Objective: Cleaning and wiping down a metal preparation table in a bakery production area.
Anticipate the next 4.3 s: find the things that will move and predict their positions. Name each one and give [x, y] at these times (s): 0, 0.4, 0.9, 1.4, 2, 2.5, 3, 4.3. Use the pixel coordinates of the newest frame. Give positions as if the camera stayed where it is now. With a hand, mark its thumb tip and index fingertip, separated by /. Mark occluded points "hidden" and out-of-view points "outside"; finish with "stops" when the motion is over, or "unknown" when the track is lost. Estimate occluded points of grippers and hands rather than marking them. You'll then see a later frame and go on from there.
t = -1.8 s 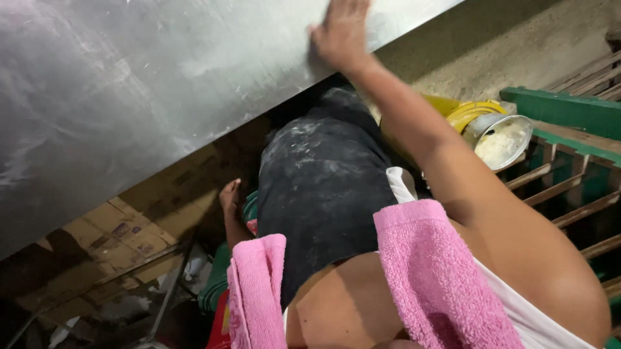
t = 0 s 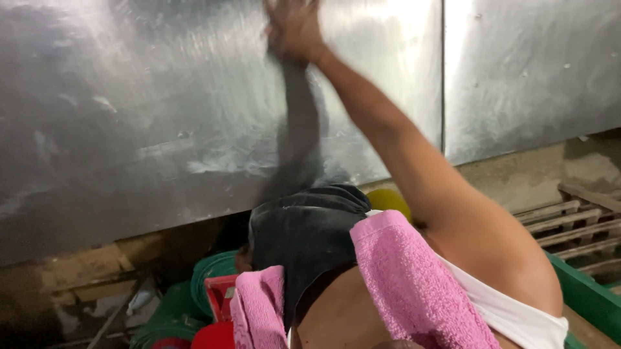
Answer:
left hand: [241, 233]/[240, 235] [181, 212]/[173, 207] [179, 189]/[173, 179] [82, 214]/[80, 206] [111, 228]/[105, 217] [143, 265]/[137, 255] [65, 306]/[59, 300] outside
right hand: [271, 32]/[271, 14] [277, 187]/[254, 166] [242, 94]/[240, 48] [134, 79]/[144, 26] [191, 218]/[166, 197] [236, 216]/[222, 182] [128, 153]/[102, 120] outside

